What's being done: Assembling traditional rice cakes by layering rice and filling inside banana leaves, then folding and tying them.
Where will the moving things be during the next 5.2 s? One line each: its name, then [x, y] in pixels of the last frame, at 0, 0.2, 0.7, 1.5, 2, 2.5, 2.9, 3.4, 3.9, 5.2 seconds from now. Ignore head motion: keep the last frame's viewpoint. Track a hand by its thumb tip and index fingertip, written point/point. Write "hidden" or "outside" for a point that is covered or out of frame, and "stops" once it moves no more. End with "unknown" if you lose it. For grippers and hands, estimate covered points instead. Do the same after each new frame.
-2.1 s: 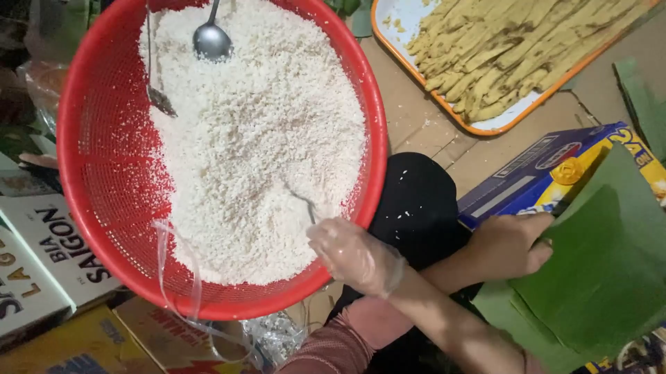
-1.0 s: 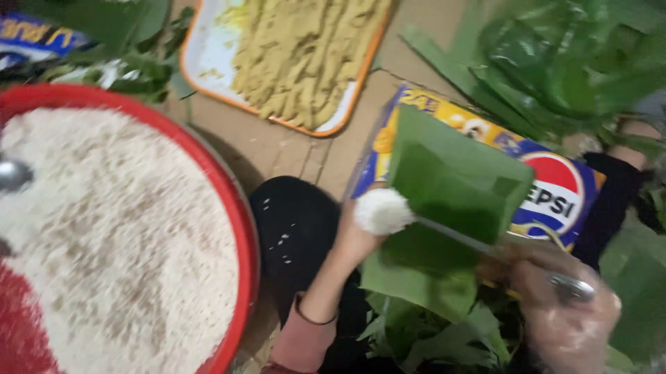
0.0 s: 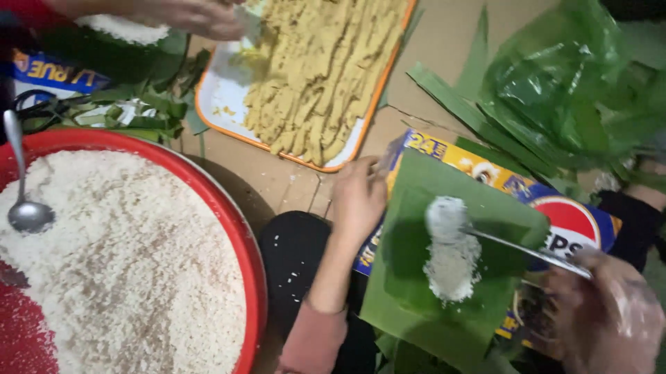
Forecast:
metal spoon: [494, 240] [337, 217] [221, 254] stops
piece of yellow bean filling: hidden hidden hidden hidden [364, 87] [367, 75] [464, 212] [464, 267] [456, 263] [456, 263]
left hand: [376, 184]/[372, 163] [392, 167]/[393, 163] [391, 167]/[394, 177] [391, 172]/[396, 163] [394, 173]/[398, 163] [391, 173]/[397, 163] [386, 174]/[391, 168] [382, 176]/[388, 167] [387, 177]/[392, 170] [388, 177]/[391, 170]
right hand: [560, 270]/[585, 264] [400, 209]/[393, 201] [365, 114]/[355, 101] [380, 50]/[366, 47] [368, 94]/[363, 83] [369, 86]/[375, 80] [460, 224]/[470, 226] [475, 284]/[477, 274] [358, 114]/[348, 105] [347, 142]/[343, 122]

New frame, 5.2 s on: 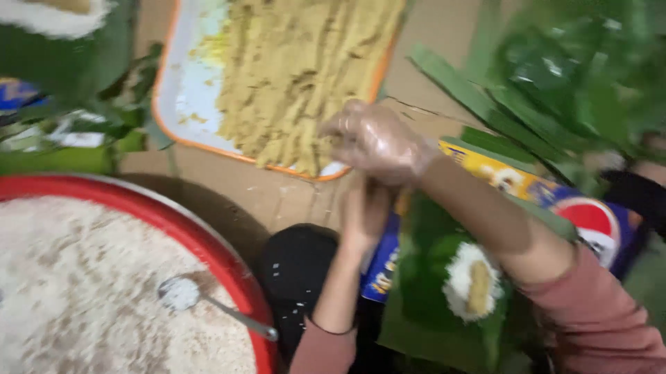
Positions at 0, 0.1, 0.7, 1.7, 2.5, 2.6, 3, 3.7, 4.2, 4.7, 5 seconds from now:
metal spoon: [211, 301] [211, 301] [211, 301] [205, 372] [421, 352] [500, 340] [518, 306] outside outside stops
banana leaf wrapper: [458, 283] [458, 283] [458, 283] [458, 283] [458, 283] [458, 283] [458, 283] [458, 283] [449, 277] [465, 272] [480, 291]
small bit of yellow bean filling: [327, 140] [354, 167] [475, 252] [475, 252] [475, 252] [475, 252] [475, 252] hidden hidden hidden hidden
left hand: [388, 189]/[389, 179] [383, 189]/[386, 179] [371, 189]/[372, 178] [375, 177]/[376, 162] [364, 193]/[370, 178] [363, 191]/[366, 179] [360, 189]/[360, 178] [347, 181]/[350, 172] [367, 289]/[372, 267] [365, 268]/[366, 269] [349, 286]/[349, 276]
right hand: [342, 161]/[333, 136] [369, 185]/[359, 164] [379, 349]/[362, 293] outside outside outside outside outside [477, 358]/[483, 345] [487, 314]/[493, 338] [503, 336]/[510, 351]

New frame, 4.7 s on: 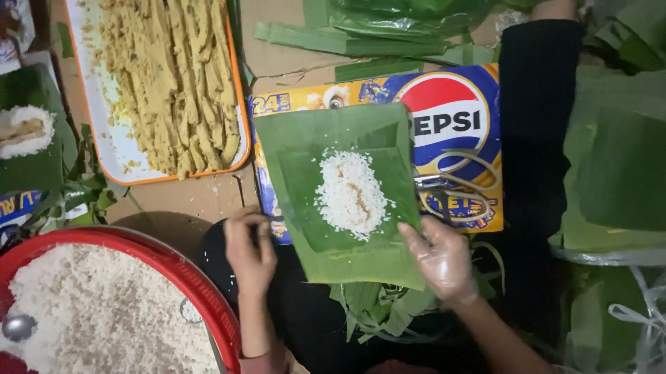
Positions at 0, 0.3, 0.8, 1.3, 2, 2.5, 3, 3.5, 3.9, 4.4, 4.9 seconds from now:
banana leaf wrapper: [346, 194] [349, 205] [325, 209] [344, 209] [339, 206] [352, 223] [349, 223] [348, 223] [353, 221] [363, 218] [365, 224]
left hand: [265, 223]/[265, 223] [241, 239]/[228, 230] [301, 239]/[292, 246] [310, 240]/[295, 236] [310, 240]/[289, 240] [330, 265]/[322, 258] [358, 250]/[343, 244] [341, 245]/[333, 250] [343, 249]/[345, 235] [374, 243]/[350, 227] [377, 241]/[357, 234]
right hand: [401, 227]/[415, 249] [410, 242]/[419, 254] [376, 243]/[386, 220] [380, 251]/[381, 208] [387, 239]/[409, 203] [397, 252]/[392, 231] [352, 292]/[355, 246] [365, 259]/[347, 233] [363, 251]/[360, 235] [374, 243]/[378, 226] [383, 243]/[388, 232]

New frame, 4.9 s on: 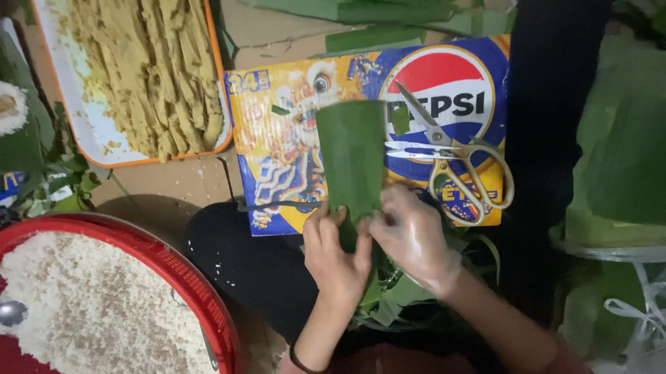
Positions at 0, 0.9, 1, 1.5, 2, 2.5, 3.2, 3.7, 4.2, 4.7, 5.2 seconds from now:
banana leaf wrapper: [356, 203] [347, 190] [351, 191] [358, 192] [358, 186] [353, 190] [358, 203] [352, 197] [352, 197] [347, 201] [349, 202]
dark tying string: [281, 205] [285, 198] [310, 192] [338, 155] [337, 176] [339, 185] [351, 200] [351, 202] [346, 208] [344, 198] [347, 201]
left hand: [368, 221]/[347, 213] [369, 220]/[338, 196] [370, 218]/[344, 202] [374, 218]/[350, 203] [371, 229]/[350, 202] [369, 222]/[341, 200] [350, 224]/[343, 213] [343, 226]/[331, 221] [309, 233]/[306, 231] [353, 212]/[343, 202] [339, 205]/[342, 205]
right hand: [376, 222]/[381, 211] [326, 203]/[337, 202] [345, 213]/[346, 209] [386, 206]/[374, 200] [378, 207]/[348, 205] [361, 200]/[355, 193] [368, 211]/[365, 210] [372, 197]/[374, 195] [369, 195]/[373, 191] [367, 195]/[373, 192] [374, 192]/[374, 192]

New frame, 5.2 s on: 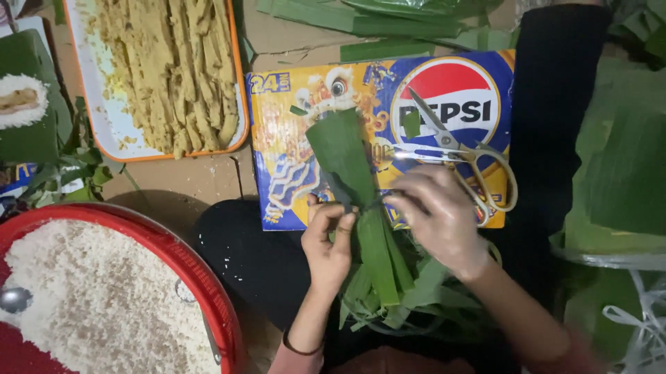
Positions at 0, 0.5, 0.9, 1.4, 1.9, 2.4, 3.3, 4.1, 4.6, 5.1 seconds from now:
banana leaf wrapper: [361, 208] [359, 208] [358, 209] [361, 211] [363, 210] [363, 206] [383, 276] [395, 258] [413, 234] [433, 247]
dark tying string: [359, 207] [360, 200] [354, 191] [353, 197] [354, 192] [362, 206] hidden hidden hidden hidden
gold-handled scissors: [458, 154] [458, 154] [458, 154] [458, 154] [458, 154] [458, 154] [453, 155] [468, 247] [457, 230] [463, 254]
left hand: [351, 211]/[354, 210] [357, 209]/[358, 207] [359, 217]/[360, 210] [356, 216]/[358, 211] [362, 218]/[362, 218] [375, 244]/[340, 209] [395, 242]/[398, 228] [413, 263]/[414, 239] [410, 238]/[407, 215] [415, 262]/[424, 245]
right hand: [386, 198]/[386, 199] [365, 209]/[371, 211] [366, 209]/[370, 201] [371, 216]/[367, 219] [371, 213]/[367, 215] [343, 162]/[364, 104] [438, 237]/[438, 189] [495, 304]/[476, 259] [464, 302]/[477, 200] [467, 287]/[482, 228]

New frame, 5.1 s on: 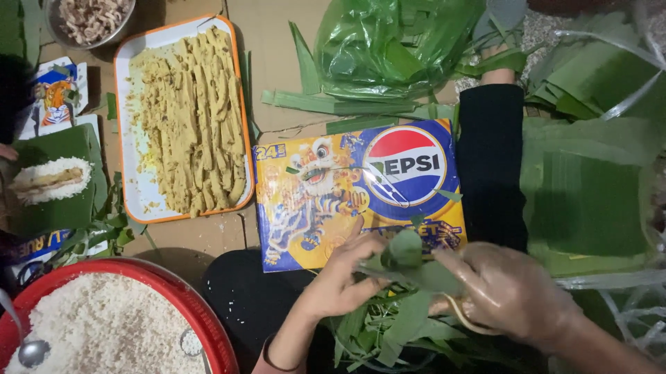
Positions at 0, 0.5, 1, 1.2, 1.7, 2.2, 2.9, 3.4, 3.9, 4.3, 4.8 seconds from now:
banana leaf wrapper: [393, 265] [385, 286] [382, 284] [381, 285] [367, 276] [368, 276] [362, 275] [362, 258] [370, 267] stops
gold-handled scissors: [432, 278] [409, 221] stops
banana leaf offcut: [408, 251] [383, 192] stops
narrow banana leaf strips: hidden hidden hidden hidden hidden hidden hidden hidden [455, 117] [448, 111] [450, 142]
left hand: [383, 281]/[387, 265] [397, 274]/[389, 253] [405, 280]/[394, 255] [402, 275]/[393, 253] [392, 273]/[378, 249] [388, 294]/[380, 244] [363, 280]/[366, 261] [342, 277]/[355, 256] [365, 274]/[359, 263] [373, 276]/[368, 265] [369, 272]/[362, 262]
right hand: [436, 307]/[438, 250] [432, 259]/[425, 230] [394, 287]/[381, 259] [404, 282]/[381, 252] [413, 278]/[407, 262] [384, 277]/[378, 254] [387, 281]/[352, 244] [371, 287]/[350, 272] [453, 130]/[454, 130] [456, 126]/[451, 127] [458, 154]/[459, 146]

